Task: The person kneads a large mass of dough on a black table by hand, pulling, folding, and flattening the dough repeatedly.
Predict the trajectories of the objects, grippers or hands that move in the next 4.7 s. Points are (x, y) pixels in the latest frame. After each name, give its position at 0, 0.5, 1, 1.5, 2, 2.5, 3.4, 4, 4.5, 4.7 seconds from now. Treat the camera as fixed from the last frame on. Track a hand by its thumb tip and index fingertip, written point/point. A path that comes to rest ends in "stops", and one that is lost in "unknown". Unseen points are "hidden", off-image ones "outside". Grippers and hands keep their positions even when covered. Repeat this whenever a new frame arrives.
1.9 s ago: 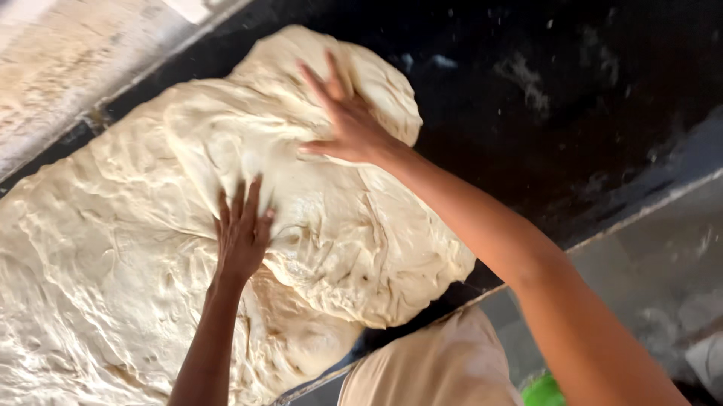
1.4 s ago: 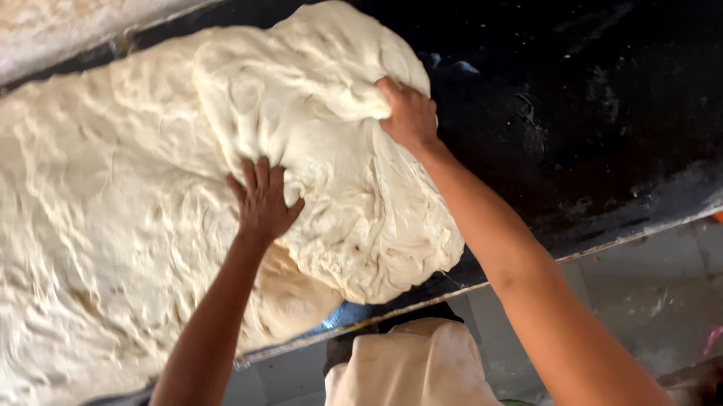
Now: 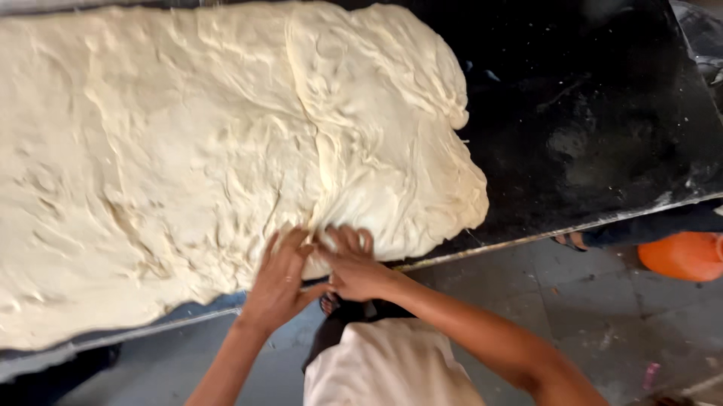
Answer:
large mass of dough: (226, 158) (235, 154) (259, 147) (273, 153) (283, 146) (277, 140) (301, 140) (296, 124) (321, 111) (329, 95)
left hand: (328, 282)/(313, 244) (358, 265)/(340, 238) (360, 268)/(342, 240) (354, 216)/(350, 188) (375, 259)/(374, 222) (405, 213)/(394, 168) (361, 175)/(352, 136) (324, 73)/(309, 40) (347, 38)/outside (343, 30)/outside
right hand: (347, 273)/(324, 238) (291, 170)/(304, 118) (307, 169)/(306, 133) (420, 205)/(426, 185) (478, 217)/(453, 182) (432, 157)/(464, 105) (466, 128)/(484, 96) (430, 110)/(461, 70) (404, 90)/(429, 41) (393, 56)/(426, 8)

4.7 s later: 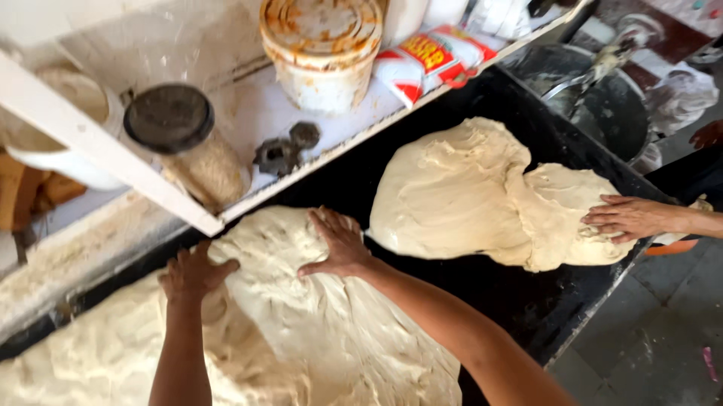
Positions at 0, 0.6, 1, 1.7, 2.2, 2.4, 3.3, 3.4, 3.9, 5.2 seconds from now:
large mass of dough: (254, 327) (295, 296) (315, 323) (337, 254) stops
smaller piece of dough: (491, 201) (491, 201) (491, 201) (487, 207) (528, 180) (521, 189) (488, 218) (490, 213) (433, 217) (438, 240)
left hand: (238, 267)/(209, 240) (254, 259)/(222, 253) (270, 309)/(256, 297) (533, 291)/(515, 253) (541, 276)/(515, 243) (524, 263)/(509, 226) (376, 211)/(361, 219) (408, 191)/(401, 184) (387, 226)/(399, 227) (466, 290)/(449, 259)
right hand: (301, 274)/(312, 210) (284, 239)/(300, 214) (525, 256)/(525, 242) (609, 242)/(602, 242) (608, 210)/(583, 222) (589, 205)/(552, 222) (532, 152)/(524, 151) (493, 165)/(491, 145) (434, 185)/(415, 193) (517, 285)/(496, 274)

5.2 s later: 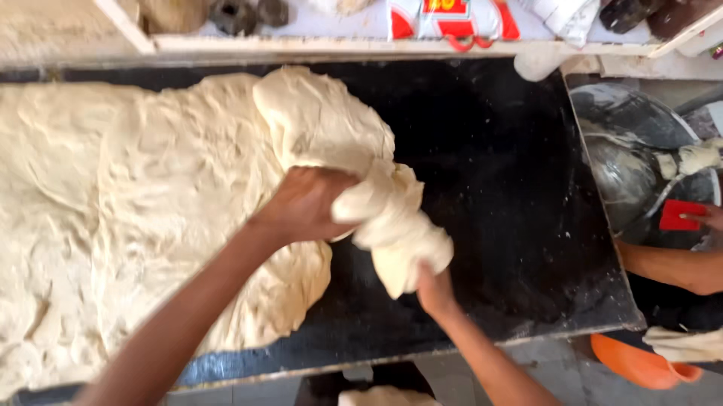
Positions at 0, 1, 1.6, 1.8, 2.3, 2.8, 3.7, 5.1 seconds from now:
large mass of dough: (147, 220) (156, 217) (205, 196) (181, 170) (210, 132) (293, 167) (299, 156) (184, 211)
smaller piece of dough: (350, 169) (349, 208) hidden hidden hidden hidden hidden hidden
left hand: (349, 226)/(352, 192) (198, 134)/(178, 91) (204, 114)/(190, 106) (196, 141)/(191, 134) (306, 80)/(279, 41) (354, 147)/(352, 105) (353, 122)/(349, 65) (274, 290)/(243, 262)
right hand: (414, 261)/(406, 245) (317, 124)/(282, 69) (278, 119)/(276, 92) (368, 178)/(346, 138) (421, 105)/(447, 48) (400, 152)/(412, 126) (433, 159)/(461, 115) (377, 292)/(383, 274)

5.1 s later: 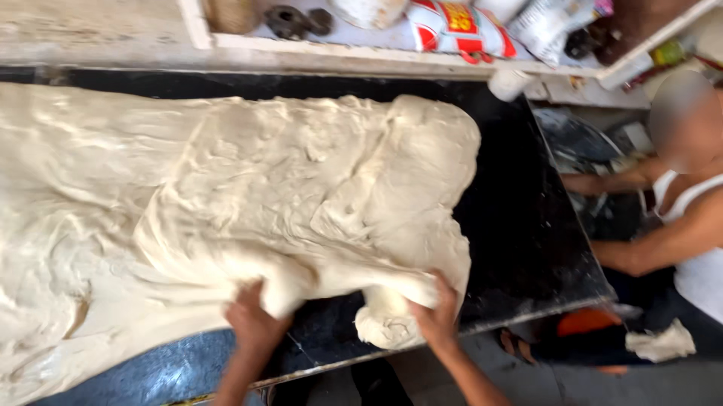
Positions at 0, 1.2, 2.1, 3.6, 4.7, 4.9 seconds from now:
large mass of dough: (220, 220) (302, 197) (129, 224) (236, 229) (300, 228) (283, 232)
left hand: (291, 311)/(258, 283) (413, 275)/(404, 249) (51, 392)/(1, 342) (192, 327)/(213, 290) (362, 340)/(383, 295) (362, 337)/(378, 291)
right hand: (408, 298)/(411, 282) (540, 231)/(546, 230) (221, 327)/(199, 249) (275, 352)/(276, 318) (415, 324)/(419, 296) (407, 346)/(417, 315)

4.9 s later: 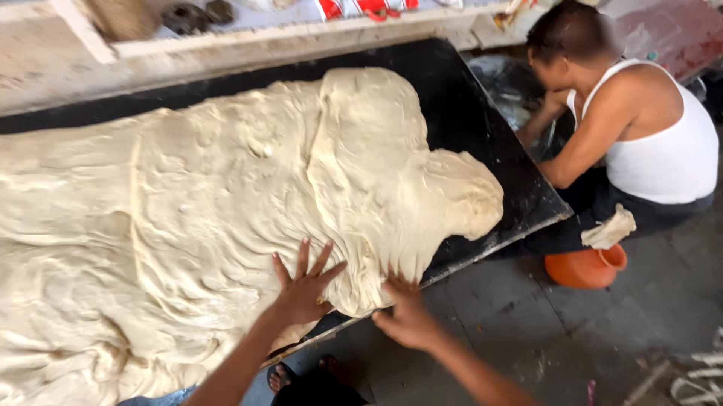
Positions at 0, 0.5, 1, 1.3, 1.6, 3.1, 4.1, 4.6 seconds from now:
large mass of dough: (226, 226) (161, 215) (114, 237) (96, 254) (66, 219) (263, 148) (300, 132) (294, 137)
left hand: (335, 306)/(341, 258) (250, 279)/(234, 245) (139, 230)/(99, 194) (111, 223)/(88, 190) (52, 203)/(15, 157) (279, 106)/(276, 73) (333, 111)/(334, 79) (390, 161)/(402, 135)
right hand: (382, 301)/(385, 269) (415, 238)/(425, 232) (152, 225)/(142, 175) (76, 175)/(94, 144) (63, 156)/(58, 104) (289, 93)/(301, 58) (387, 138)/(400, 117) (405, 177)/(455, 179)

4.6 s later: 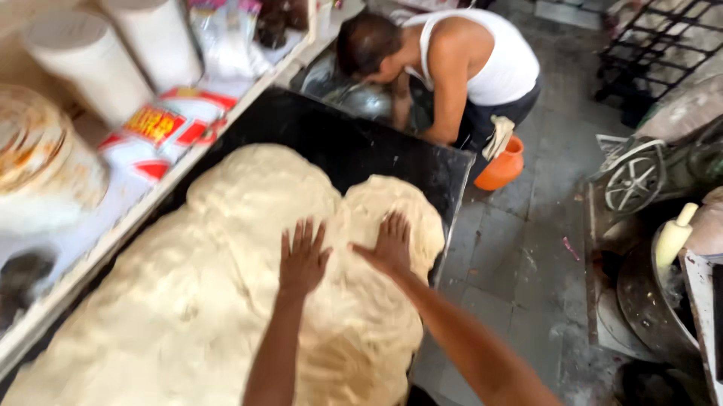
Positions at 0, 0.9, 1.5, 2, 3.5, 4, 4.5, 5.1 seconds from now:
large mass of dough: (237, 299) (261, 256) (230, 326) (224, 353) (280, 254) (310, 241) (281, 400) outside
left hand: (330, 249)/(322, 222) (318, 233)/(330, 208) (243, 291)/(256, 267) (249, 321)/(246, 288) (364, 217)/(358, 188) (294, 222)/(288, 188) (245, 373)/(228, 331) outside
right hand: (350, 247)/(387, 215) (357, 236)/(379, 205) (328, 295)/(324, 278) (359, 327)/(353, 289) (402, 214)/(420, 198) (416, 262)/(432, 223) (426, 392)/(408, 331) (340, 375)/(349, 339)

